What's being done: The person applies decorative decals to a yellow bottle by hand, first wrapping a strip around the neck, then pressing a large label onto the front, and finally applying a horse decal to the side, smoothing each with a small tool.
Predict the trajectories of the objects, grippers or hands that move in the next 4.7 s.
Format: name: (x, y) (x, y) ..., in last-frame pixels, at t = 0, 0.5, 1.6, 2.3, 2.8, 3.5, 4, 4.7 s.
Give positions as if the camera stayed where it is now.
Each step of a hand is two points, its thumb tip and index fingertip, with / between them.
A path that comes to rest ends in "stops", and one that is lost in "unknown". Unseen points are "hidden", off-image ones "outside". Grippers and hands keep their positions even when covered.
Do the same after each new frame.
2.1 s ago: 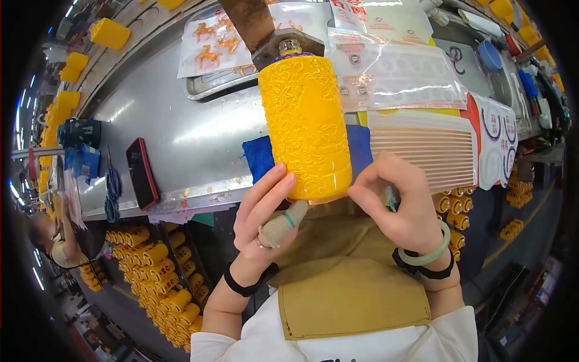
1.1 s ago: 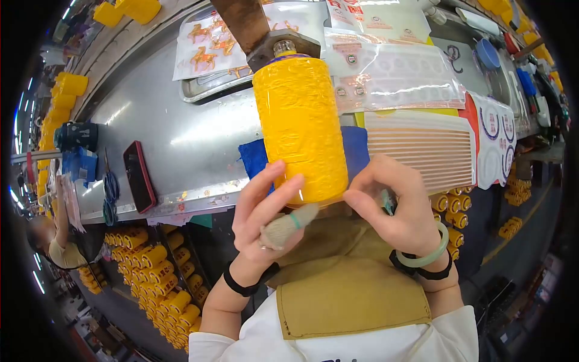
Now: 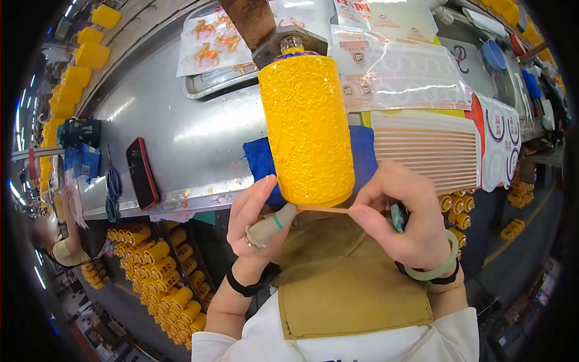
yellow embossed bottle: (307, 129) (305, 129) (286, 123) (323, 154) (301, 118) (277, 148) (308, 129) (309, 128)
thin gold decal strip: (323, 210) (334, 202) (299, 203) hidden hidden (335, 197) (329, 206) (335, 202)
small green squeegee: (397, 216) (392, 200) (352, 192) (339, 179) (353, 189) (380, 203) (399, 212) (397, 199)
left hand: (293, 199)/(281, 190) (306, 203)/(313, 199) (269, 194)/(257, 188) (303, 215)/(291, 206) (279, 187)/(262, 171) (291, 213)/(284, 194) (294, 202)/(295, 194) (305, 208)/(306, 196)
right hand: (353, 214)/(364, 209) (355, 197)/(363, 193) (340, 198)/(345, 189) (332, 197)/(335, 185) (340, 203)/(344, 192) (364, 185)/(365, 191) (359, 207)/(367, 205) (360, 199)/(367, 194)

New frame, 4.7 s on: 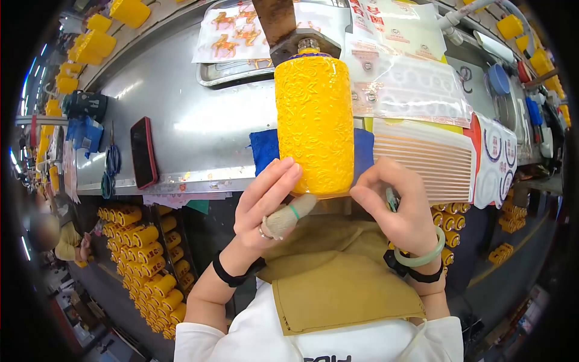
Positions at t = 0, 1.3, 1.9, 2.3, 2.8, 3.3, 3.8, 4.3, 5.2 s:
small green squeegee: (391, 198) (387, 196) (387, 196) (382, 198) (380, 199) (387, 197) (374, 195) (374, 192) (417, 187)
left hand: (303, 199)/(305, 187) (314, 197)/(321, 190) (306, 192)/(313, 192) (306, 195)/(311, 191) (308, 196)/(314, 191) (299, 191)/(304, 192) (301, 192)/(306, 193) (301, 200)/(312, 192) (327, 193)/(341, 187)
right hand: (356, 195)/(363, 191) (353, 192)/(359, 190) (352, 191)/(360, 190) (347, 192)/(357, 191) (347, 191)/(361, 190) (353, 192)/(363, 187) (339, 191)/(355, 184) (340, 192)/(353, 182) (408, 159)/(386, 166)

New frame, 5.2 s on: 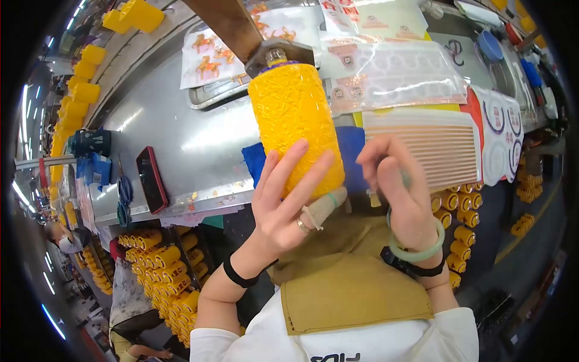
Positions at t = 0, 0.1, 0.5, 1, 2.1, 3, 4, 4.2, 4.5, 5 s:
small green squeegee: (404, 179) (420, 174) (411, 165) (394, 37) hidden hidden hidden hidden (179, 305) (380, 236)
decal sheets with red characters: hidden hidden hidden hidden hidden hidden (171, 277) (152, 281) (95, 317) (116, 327)
left hand: (319, 197)/(330, 189) (314, 203)/(327, 195) (323, 199)/(329, 195) (327, 213)/(303, 171) (196, 233)/(204, 217) (181, 189)/(191, 176) (189, 284)/(185, 279) (180, 296)/(174, 289) (161, 283)/(150, 268) (193, 244)/(192, 219)
right hand: (388, 153)/(371, 162) (398, 149)/(379, 160) (384, 145)/(373, 148) (390, 38)/(381, 28) (320, 87)/(328, 65) (337, 61)/(345, 44) (318, 90)/(332, 44) (205, 246)/(189, 221) (174, 303)/(136, 258) (328, 231)/(318, 185)

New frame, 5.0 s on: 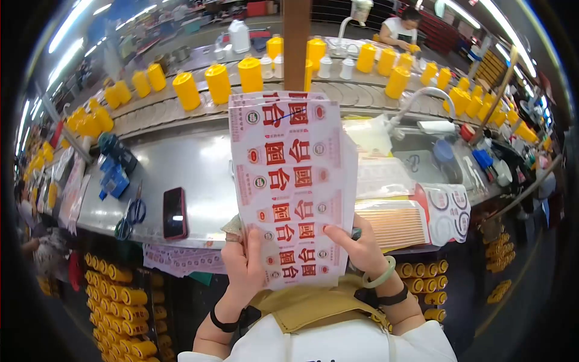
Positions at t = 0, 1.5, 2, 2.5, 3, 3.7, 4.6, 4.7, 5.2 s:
small green squeegee: (356, 233) hidden hidden hidden hidden hidden (334, 173) (328, 171) (333, 169)
decal sheets with red characters: (291, 190) (433, 163) (412, 161) (413, 169) (414, 154) stops
red two-character label decal: (344, 134) (344, 134) (344, 134) (344, 134) (343, 133) (378, 140) (312, 191) (310, 191) (311, 198)
left hand: (256, 231)/(257, 219) (227, 198)/(236, 185) (231, 193)/(241, 183) (232, 192)/(243, 182) (250, 187)/(261, 176) (314, 236)/(288, 195) (315, 215)/(288, 176) (314, 200)/(291, 174) (312, 200)/(296, 179)
right hand: (332, 228)/(327, 212) (436, 169)/(436, 169) (427, 170)/(422, 170) (421, 165)/(420, 165) (358, 142)/(346, 139) (383, 143)/(392, 150) (320, 181)/(310, 165) (315, 173)/(308, 158) (309, 172)/(318, 167)

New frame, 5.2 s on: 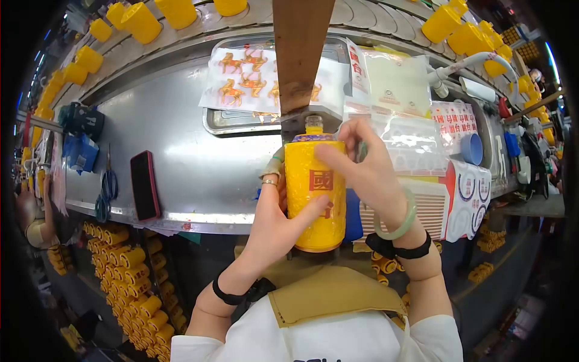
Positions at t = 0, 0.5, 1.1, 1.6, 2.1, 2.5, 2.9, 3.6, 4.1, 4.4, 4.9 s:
small green squeegee: (362, 152) (370, 173) (367, 175) (369, 176) (366, 181) (365, 179) (366, 178) (366, 179) (365, 178) (366, 178) (363, 155)
red two-character label decal: (320, 192) (318, 190) (321, 187) (322, 186) (321, 186) (320, 184) stops
left hand: (321, 201)/(299, 155) (308, 175)/(290, 140) (308, 176)/(285, 139) (319, 198)/(285, 140) (309, 175)/(287, 136) stops
right hand: (322, 152)/(337, 141) (341, 162)/(344, 167) (333, 170)/(345, 169) (337, 170)/(348, 173) (330, 178)/(346, 174) (330, 174)/(346, 172) (330, 174)/(346, 171) (328, 178)/(346, 169) (329, 177)/(347, 170) (330, 177)/(347, 170) (324, 154)/(340, 146)

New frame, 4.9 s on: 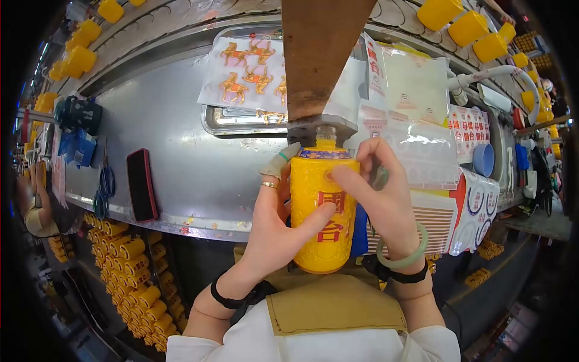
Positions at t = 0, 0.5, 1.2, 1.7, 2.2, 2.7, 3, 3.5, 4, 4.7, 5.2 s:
small green squeegee: (380, 178) (383, 151) (377, 178) (373, 194) (378, 218) (373, 219) (383, 207) (347, 263) (377, 209) (377, 209) (369, 207)
left hand: (330, 209)/(300, 148) (330, 208)/(300, 148) (333, 207)/(299, 148) (318, 192)/(300, 148) (313, 217)/(289, 159) (319, 230)/(289, 160) (319, 233)/(290, 161) (306, 222)/(287, 163) (320, 225)/(291, 165) stops
right hand: (336, 175)/(354, 164) (389, 158)/(393, 136) (352, 179)/(343, 159) (337, 197)/(351, 153) (343, 220)/(359, 168) (339, 230)/(358, 175) (381, 210)/(391, 167) (351, 282)/(338, 283) (358, 221)/(368, 190) (347, 227)/(359, 201) (375, 202)/(372, 181)

